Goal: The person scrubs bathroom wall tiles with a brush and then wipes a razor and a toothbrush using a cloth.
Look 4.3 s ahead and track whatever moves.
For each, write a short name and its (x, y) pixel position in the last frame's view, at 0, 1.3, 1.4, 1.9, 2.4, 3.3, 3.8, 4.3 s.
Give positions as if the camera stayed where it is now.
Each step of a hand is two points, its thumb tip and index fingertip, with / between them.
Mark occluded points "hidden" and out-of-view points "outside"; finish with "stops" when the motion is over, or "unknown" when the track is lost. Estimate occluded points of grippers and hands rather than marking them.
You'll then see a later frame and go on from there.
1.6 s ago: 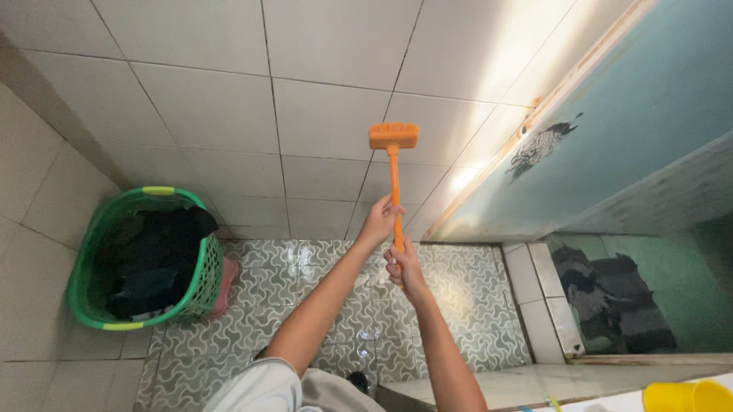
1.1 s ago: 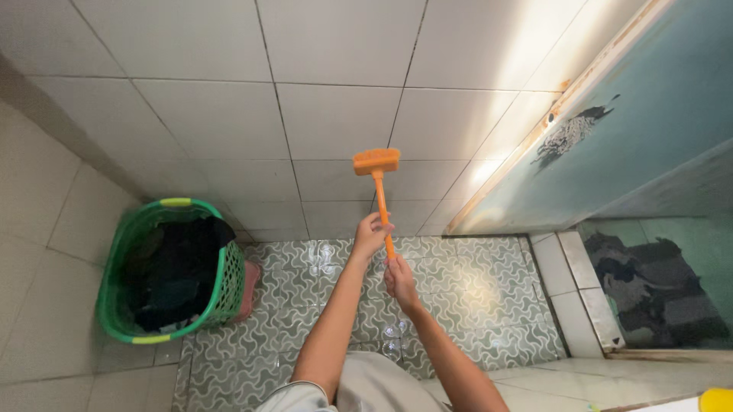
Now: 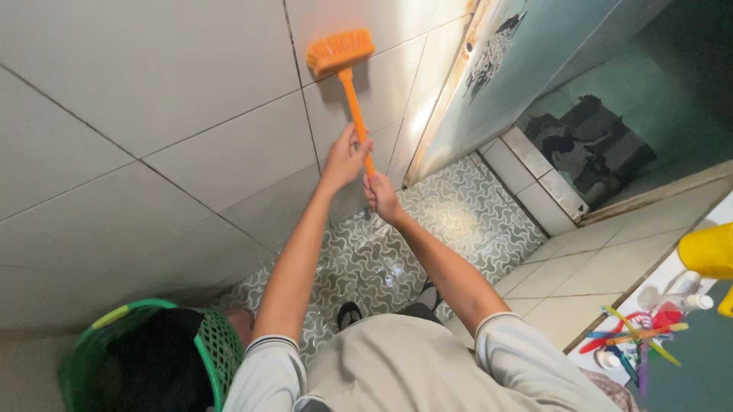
orange long-handled scrub brush: (349, 92) (273, 137) (249, 153) (83, 234) (151, 141) (385, 132) (434, 85) (425, 125)
left hand: (371, 140)/(365, 127) (308, 168)/(303, 161) (282, 184)/(272, 171) (128, 239)/(138, 232) (198, 169)/(197, 159) (403, 159)/(390, 149) (446, 119)/(435, 112) (430, 146)/(424, 144)
right hand: (375, 172)/(369, 186) (330, 203)/(331, 218) (309, 218)/(310, 233) (200, 263)/(206, 275) (261, 209)/(267, 222) (410, 205)/(405, 221) (446, 164)/(438, 182) (430, 173)/(424, 187)

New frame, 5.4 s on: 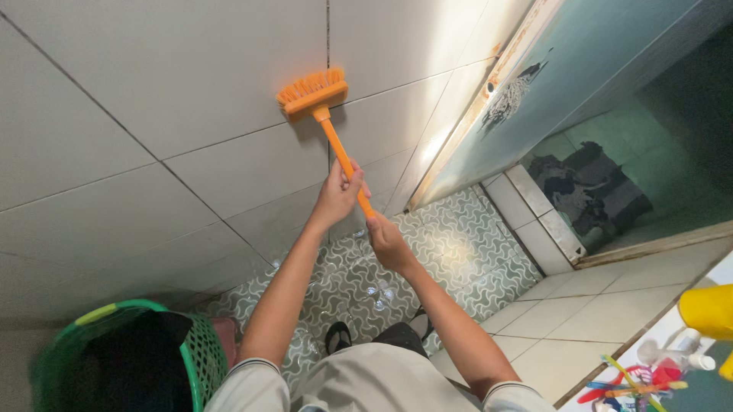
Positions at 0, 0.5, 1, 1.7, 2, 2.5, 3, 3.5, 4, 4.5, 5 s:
orange long-handled scrub brush: (331, 133) (199, 175) (293, 127) (409, 147) (411, 112) (376, 138) (285, 146) (157, 159) (210, 141) (355, 105) (401, 133)
left hand: (360, 173)/(357, 171) (241, 192)/(246, 187) (320, 166)/(320, 158) (414, 170)/(411, 168) (416, 148)/(411, 149) (392, 168)/(389, 164) (320, 167)/(325, 168) (187, 170)/(210, 166) (245, 169)/(253, 166) (372, 138)/(372, 136) (416, 158)/(411, 158)
right hand: (372, 220)/(365, 230) (287, 233)/(296, 235) (332, 224)/(332, 241) (407, 211)/(400, 230) (405, 197)/(396, 217) (396, 217)/(394, 236) (361, 204)/(369, 214) (263, 219)/(277, 222) (292, 229)/(296, 241) (378, 203)/(371, 223) (416, 210)/(410, 231)

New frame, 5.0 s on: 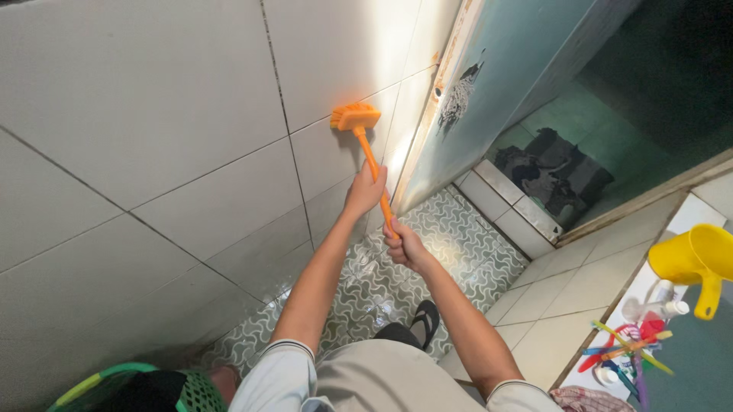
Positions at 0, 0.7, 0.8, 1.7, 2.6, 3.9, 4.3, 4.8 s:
orange long-handled scrub brush: (365, 148) (375, 126) (372, 142) (327, 145) (234, 197) (234, 171) (322, 143) (362, 146)
left hand: (384, 168)/(380, 169) (392, 152)/(387, 156) (387, 165)/(382, 167) (352, 174)/(347, 172) (261, 210)/(263, 211) (263, 192)/(249, 184) (342, 169)/(336, 166) (378, 169)/(372, 162)
right hand: (395, 216)/(393, 237) (400, 204)/(396, 227) (394, 216)/(391, 238) (370, 228)/(369, 250) (299, 266)/(305, 281) (291, 251)/(294, 264) (358, 230)/(356, 245) (383, 228)/(379, 245)

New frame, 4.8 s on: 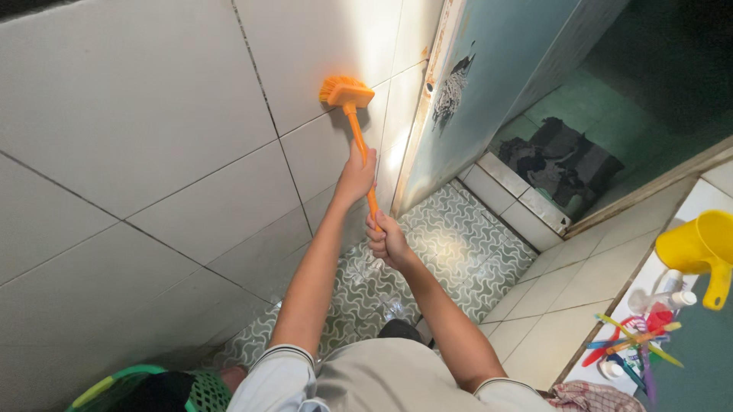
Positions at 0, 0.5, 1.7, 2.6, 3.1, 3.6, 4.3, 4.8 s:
orange long-handled scrub brush: (356, 128) (375, 114) (285, 125) (251, 135) (315, 57) (360, 76) (314, 133) (300, 140)
left hand: (373, 151)/(368, 144) (398, 135)/(389, 134) (295, 129)/(301, 131) (280, 148)/(268, 152) (342, 97)/(323, 91) (376, 112)/(363, 103) (340, 147)/(325, 144) (326, 158)/(312, 153)
right hand: (380, 210)/(377, 227) (411, 190)/(409, 208) (373, 155)/(376, 153) (344, 180)/(347, 183) (358, 159)/(360, 165) (376, 169)/(377, 178) (374, 188)/(379, 190) (365, 195)/(372, 199)

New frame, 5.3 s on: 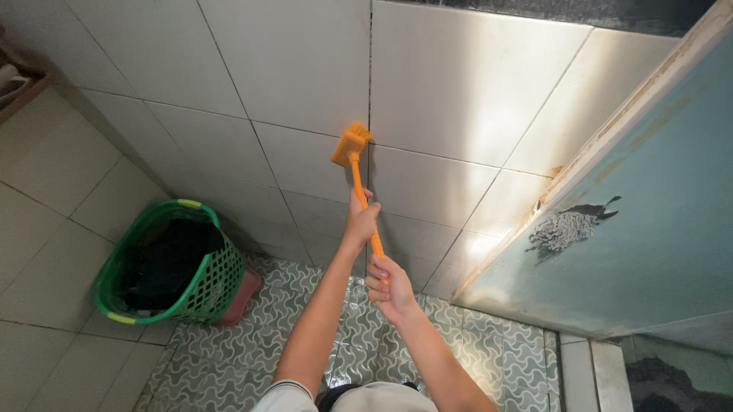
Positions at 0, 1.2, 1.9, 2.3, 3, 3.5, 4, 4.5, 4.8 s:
orange long-handled scrub brush: (356, 175) (374, 165) (399, 170) (395, 146) (385, 168) (406, 165) (398, 182) (383, 187) (340, 180)
left hand: (375, 201)/(367, 190) (382, 204)/(376, 190) (400, 210)/(388, 186) (401, 189)/(393, 176) (397, 194)/(389, 189) (418, 198)/(414, 193) (402, 216)/(405, 212) (387, 209)/(393, 213) (348, 198)/(356, 206)
right hand: (375, 253)/(376, 259) (375, 259)/(377, 266) (387, 261)/(388, 272) (393, 247)/(394, 258) (399, 251)/(394, 255) (411, 250)/(414, 243) (380, 263)/(379, 265) (363, 265)/(367, 266) (345, 258)/(351, 264)

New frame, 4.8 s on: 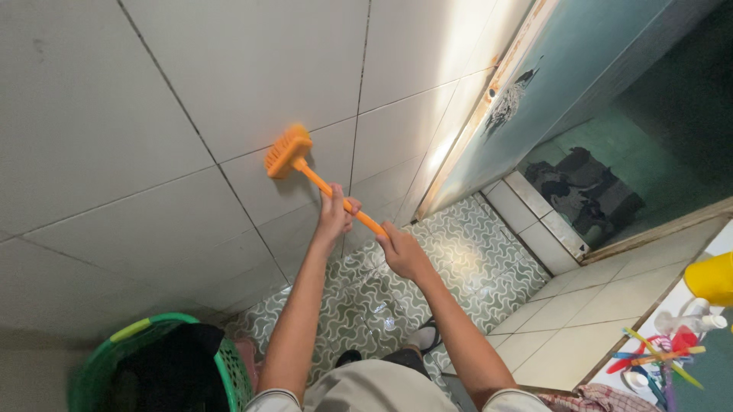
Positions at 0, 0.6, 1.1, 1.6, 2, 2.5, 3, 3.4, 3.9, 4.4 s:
orange long-handled scrub brush: (313, 176) (195, 236) (260, 189) (365, 135) (409, 145) (425, 142) (418, 151) (360, 157) (334, 163) (278, 185)
left hand: (334, 186)/(341, 190) (217, 240)/(233, 232) (285, 204)/(293, 199) (385, 168)/(380, 162) (421, 175)/(418, 165) (435, 169)/(429, 168) (426, 175)/(421, 174) (381, 183)/(378, 182) (356, 189)/(354, 189) (308, 205)/(307, 204)
right hand: (379, 237)/(385, 238) (287, 274)/(291, 265) (338, 255)/(342, 256) (394, 224)/(389, 236) (417, 220)/(411, 234) (433, 208)/(428, 220) (423, 213)/(419, 224) (391, 232)/(386, 245) (365, 240)/(360, 250) (329, 255)/(333, 260)

